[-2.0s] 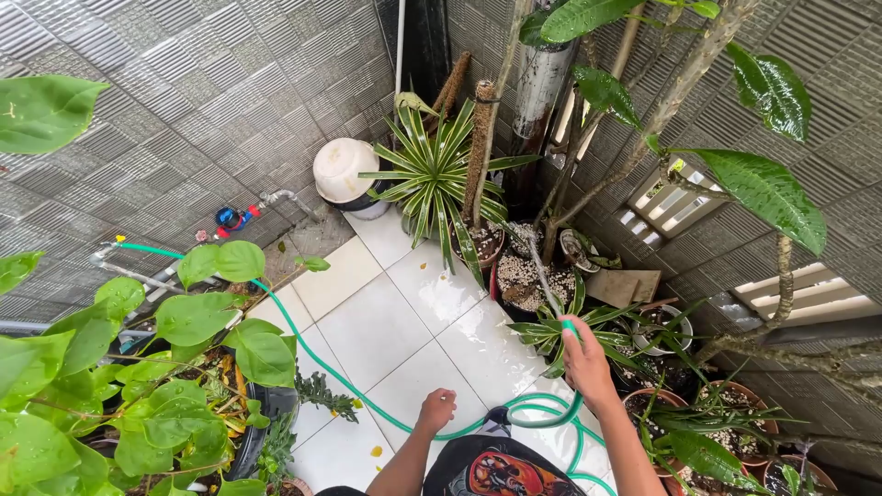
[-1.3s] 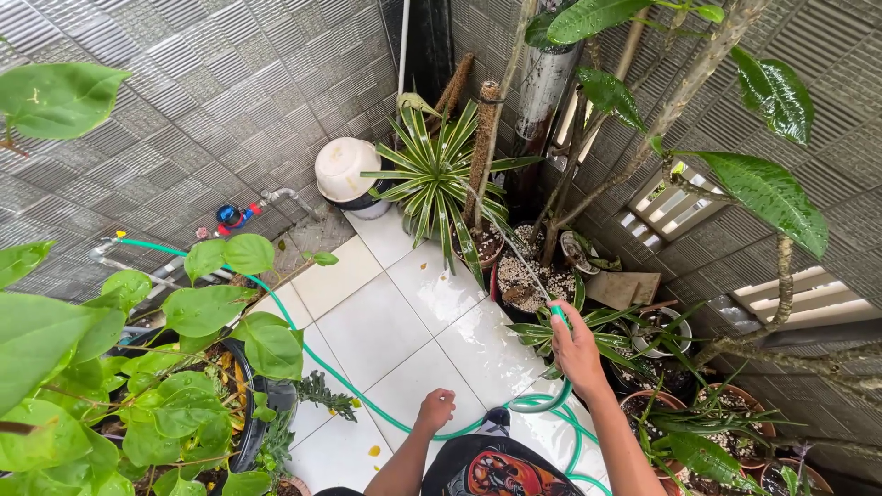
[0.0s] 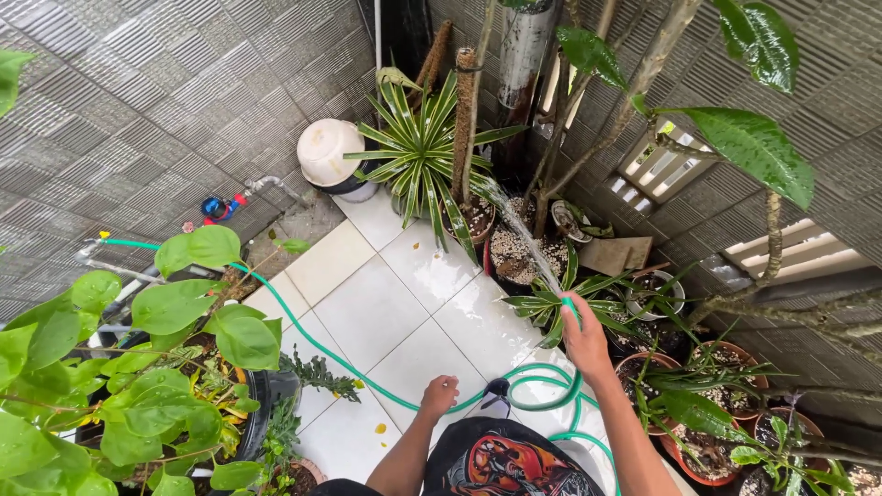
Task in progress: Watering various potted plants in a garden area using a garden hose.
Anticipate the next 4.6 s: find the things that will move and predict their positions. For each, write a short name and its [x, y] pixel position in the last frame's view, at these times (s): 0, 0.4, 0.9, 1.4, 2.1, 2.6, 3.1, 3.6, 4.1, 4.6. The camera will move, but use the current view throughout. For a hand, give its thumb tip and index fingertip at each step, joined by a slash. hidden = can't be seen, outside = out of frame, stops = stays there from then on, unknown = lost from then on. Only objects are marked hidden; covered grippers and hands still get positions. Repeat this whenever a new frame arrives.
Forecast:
green garden hose: [575, 389] [596, 399] [612, 411] [614, 417] [610, 420] [618, 432] [643, 463] [650, 476] [637, 478] [603, 465]
left hand: [455, 375]/[458, 384] [458, 371]/[460, 380] [464, 371]/[464, 377] [465, 372]/[466, 379] [464, 376]/[468, 382] [463, 375]/[464, 379] [478, 372]/[479, 376] [484, 376]/[483, 380] [487, 373]/[487, 378] [463, 383]/[464, 386]
right hand: [566, 306]/[556, 295] [598, 315]/[588, 305] [619, 327]/[609, 317] [624, 336]/[613, 328] [615, 336]/[605, 323] [630, 346]/[618, 334] [687, 392]/[679, 381] [701, 408]/[694, 398] [678, 410]/[669, 401] [627, 388]/[618, 379]

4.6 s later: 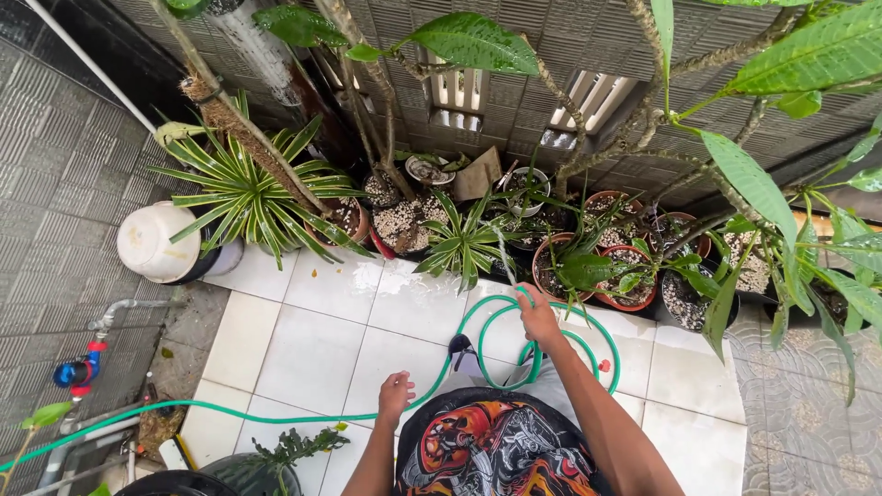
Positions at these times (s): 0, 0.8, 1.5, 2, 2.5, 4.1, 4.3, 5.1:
green garden hose: [536, 364] [574, 363] [668, 377] [708, 374] [652, 339] [526, 324] [496, 357] outside
left hand: [404, 372]/[409, 373] [405, 345]/[412, 348] [464, 352]/[467, 355] [499, 369]/[501, 370] [479, 447]/[483, 443] outside outside outside
right hand: [520, 291]/[512, 288] [576, 289]/[572, 283] [694, 341]/[707, 308] [715, 305]/[706, 302] [649, 276]/[636, 263] [503, 234]/[496, 226] unknown

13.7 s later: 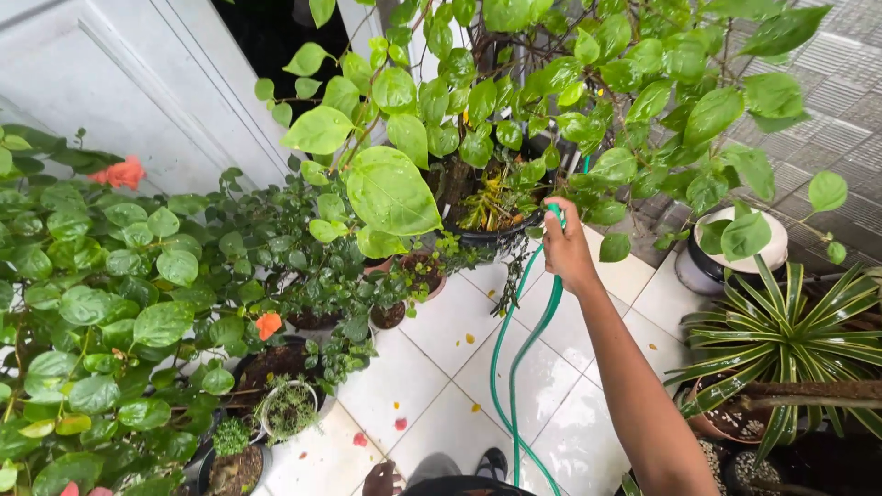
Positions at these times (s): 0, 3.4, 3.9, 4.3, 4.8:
green garden hose: [553, 303] [504, 360] [495, 361] [491, 366] [493, 369]
right hand: [548, 211]/[541, 204] [513, 286]/[506, 279] [499, 286]/[490, 279] [490, 292]/[483, 286] [490, 295]/[483, 290]

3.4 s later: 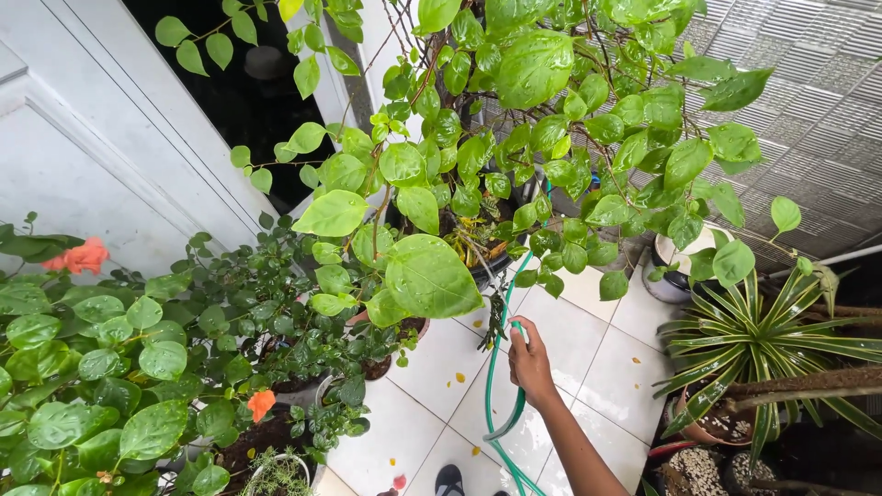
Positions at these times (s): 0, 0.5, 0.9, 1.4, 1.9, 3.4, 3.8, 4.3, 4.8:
green garden hose: [518, 408] [510, 410] [505, 416] [509, 419] [515, 400] [503, 389] [501, 399] [496, 406] [501, 406]
right hand: [516, 330]/[507, 322] [503, 331]/[492, 325] [494, 339]/[485, 332] [495, 341]/[486, 337] [507, 318]/[498, 315] [516, 311]/[514, 332] [512, 320]/[504, 338] [507, 327]/[499, 344] [500, 328]/[495, 345]

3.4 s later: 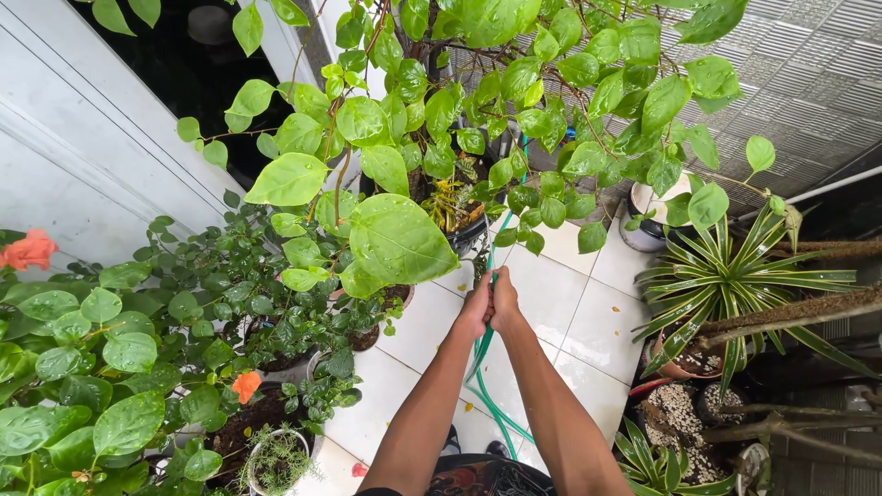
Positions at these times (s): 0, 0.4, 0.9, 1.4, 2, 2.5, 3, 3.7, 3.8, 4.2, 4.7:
green garden hose: [484, 344] [482, 354] [478, 361] [482, 360] [478, 330] [484, 353] [493, 329] [489, 325] [489, 322] [483, 327] [470, 316]
left hand: [495, 269]/[504, 272] [498, 278]/[508, 284] [498, 283]/[511, 294] [504, 282]/[517, 299] [486, 297]/[500, 320] [479, 289]/[497, 317] [423, 343]/[432, 350] [392, 436]/[400, 443] [395, 431]/[403, 439] [387, 447]/[396, 456] [387, 453]/[395, 463]
right hand: [492, 268]/[491, 289] [489, 277]/[482, 295] [485, 285]/[478, 302] [478, 286]/[474, 303] [490, 245]/[485, 266] [471, 253]/[471, 235] [486, 257]/[487, 241] [470, 254]/[470, 255] [474, 252]/[475, 260] [469, 255]/[457, 238] [455, 237]/[453, 224]

